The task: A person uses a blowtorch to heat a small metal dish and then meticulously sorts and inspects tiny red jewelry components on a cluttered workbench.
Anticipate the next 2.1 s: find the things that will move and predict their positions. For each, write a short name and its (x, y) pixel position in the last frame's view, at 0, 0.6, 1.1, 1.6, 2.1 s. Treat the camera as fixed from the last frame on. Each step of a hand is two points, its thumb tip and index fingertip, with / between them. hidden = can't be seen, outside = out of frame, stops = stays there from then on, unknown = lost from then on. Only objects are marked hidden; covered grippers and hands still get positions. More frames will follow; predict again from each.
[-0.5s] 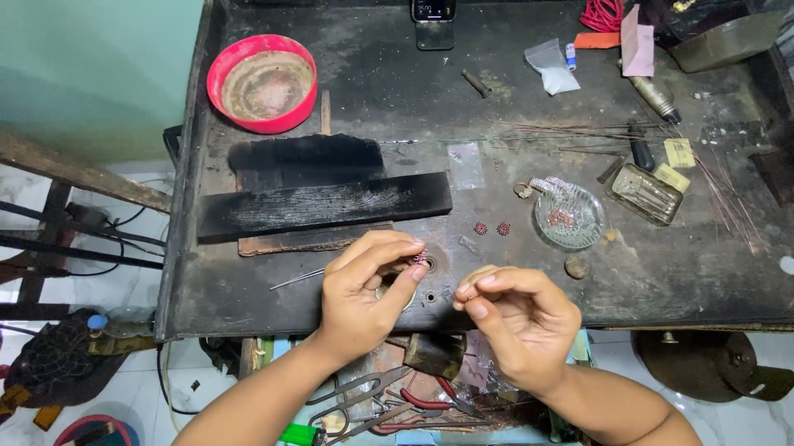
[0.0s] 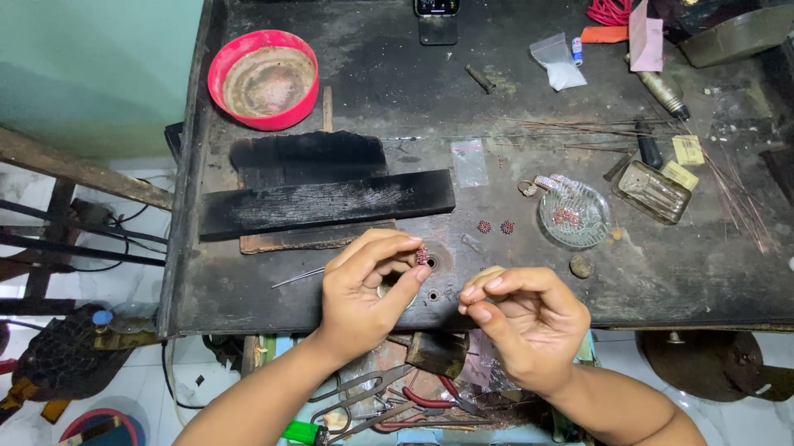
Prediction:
small red beaded jewelry cluster: (422, 255) (427, 267) (433, 271) (438, 276) (438, 277)
left hand: (423, 274)/(418, 247) (426, 290)/(421, 255) (424, 289)/(427, 262) stops
right hand: (476, 312)/(495, 289) (460, 289)/(461, 280) (454, 288)/(453, 277) (454, 290)/(454, 280) (456, 295)/(475, 273)

